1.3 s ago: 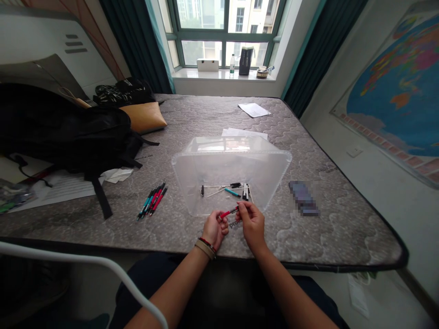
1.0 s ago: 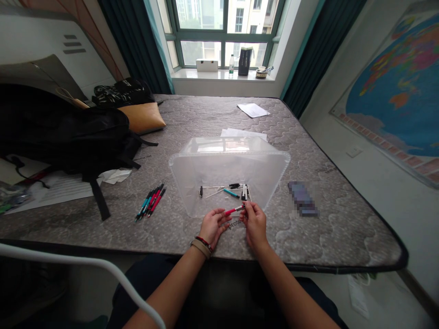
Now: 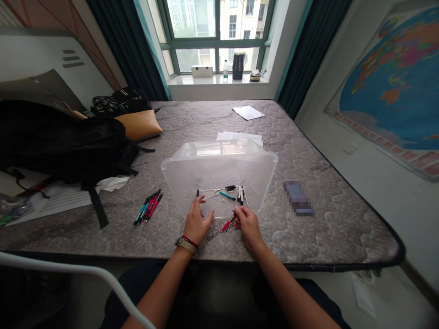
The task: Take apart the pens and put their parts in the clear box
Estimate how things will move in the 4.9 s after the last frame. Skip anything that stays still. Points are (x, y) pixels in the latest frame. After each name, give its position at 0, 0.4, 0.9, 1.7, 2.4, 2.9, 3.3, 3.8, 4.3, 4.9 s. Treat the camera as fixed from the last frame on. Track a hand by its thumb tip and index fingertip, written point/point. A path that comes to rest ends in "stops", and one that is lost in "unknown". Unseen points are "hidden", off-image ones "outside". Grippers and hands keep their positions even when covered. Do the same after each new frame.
red pen with black grip: (229, 223) (221, 212) (218, 213) (226, 226) (220, 225) (218, 229) (217, 228) (215, 229) (219, 230) (219, 228)
left hand: (214, 213)/(207, 198) (223, 213)/(222, 212) (221, 214)/(221, 213) (219, 216)/(214, 228) (214, 232)/(212, 224) (207, 223)/(209, 229) (203, 218)/(210, 225) (202, 219)/(209, 227) (207, 218)/(211, 225) (207, 216)/(211, 223)
right hand: (236, 207)/(235, 213) (233, 209)/(231, 213) (229, 213)/(224, 224) (234, 221)/(232, 235) (233, 222)/(235, 236) (225, 224)/(230, 236) (223, 227)/(227, 237) (221, 229)/(224, 238) (227, 224)/(224, 238) (225, 225)/(227, 236)

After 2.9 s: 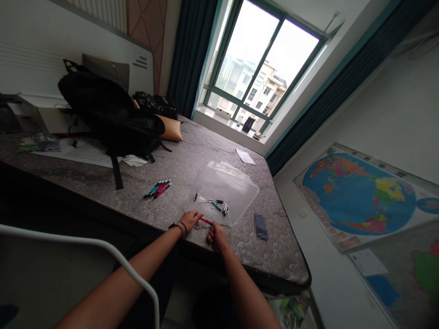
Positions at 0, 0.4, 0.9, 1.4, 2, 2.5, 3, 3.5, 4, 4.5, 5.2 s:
red pen with black grip: (207, 222) (206, 222) (204, 222) (208, 222) (208, 222) (205, 222) (203, 218) (202, 212) (208, 228) (210, 224) (228, 220)
left hand: (202, 215)/(200, 221) (199, 212)/(199, 220) (198, 212)/(199, 221) (205, 210)/(203, 218) (204, 210)/(203, 218) (201, 209)/(199, 217) (198, 208)/(198, 217) (197, 207)/(197, 216) (206, 215)/(203, 225) (205, 213)/(202, 224) (200, 209)/(200, 217)
right hand: (214, 220)/(213, 231) (212, 221)/(211, 230) (211, 221)/(209, 230) (216, 220)/(209, 230) (214, 220)/(211, 229) (210, 223)/(209, 229) (209, 226)/(211, 228) (218, 220)/(219, 220) (213, 225)/(213, 228) (212, 226)/(210, 229) (223, 224)/(226, 220)

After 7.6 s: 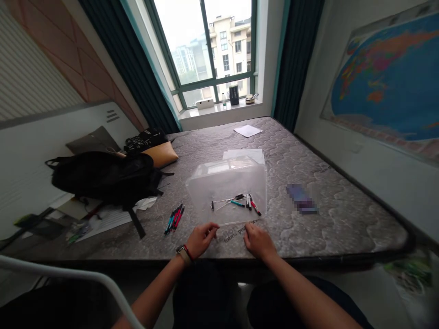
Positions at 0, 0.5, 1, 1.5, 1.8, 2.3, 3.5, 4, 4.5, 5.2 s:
red pen with black grip: (179, 218) (179, 218) (179, 217) (186, 233) (229, 218) (230, 219) (241, 224) (245, 226) stops
left hand: (216, 228)/(219, 228) (182, 220)/(182, 217) (181, 222)/(181, 222) (184, 231)/(182, 226) (224, 214)/(222, 211) (227, 215)/(228, 212) (236, 225)/(240, 223) (240, 226)/(243, 226) (242, 229)/(240, 229) (243, 229)/(241, 228)
right hand: (247, 234)/(246, 233) (247, 233)/(246, 233) (247, 233)/(246, 232) (247, 233)/(246, 232) (247, 233)/(246, 232) (247, 232)/(246, 233) (246, 216)/(249, 228) (246, 218)/(250, 228) (245, 220)/(248, 230) (245, 222)/(250, 229)

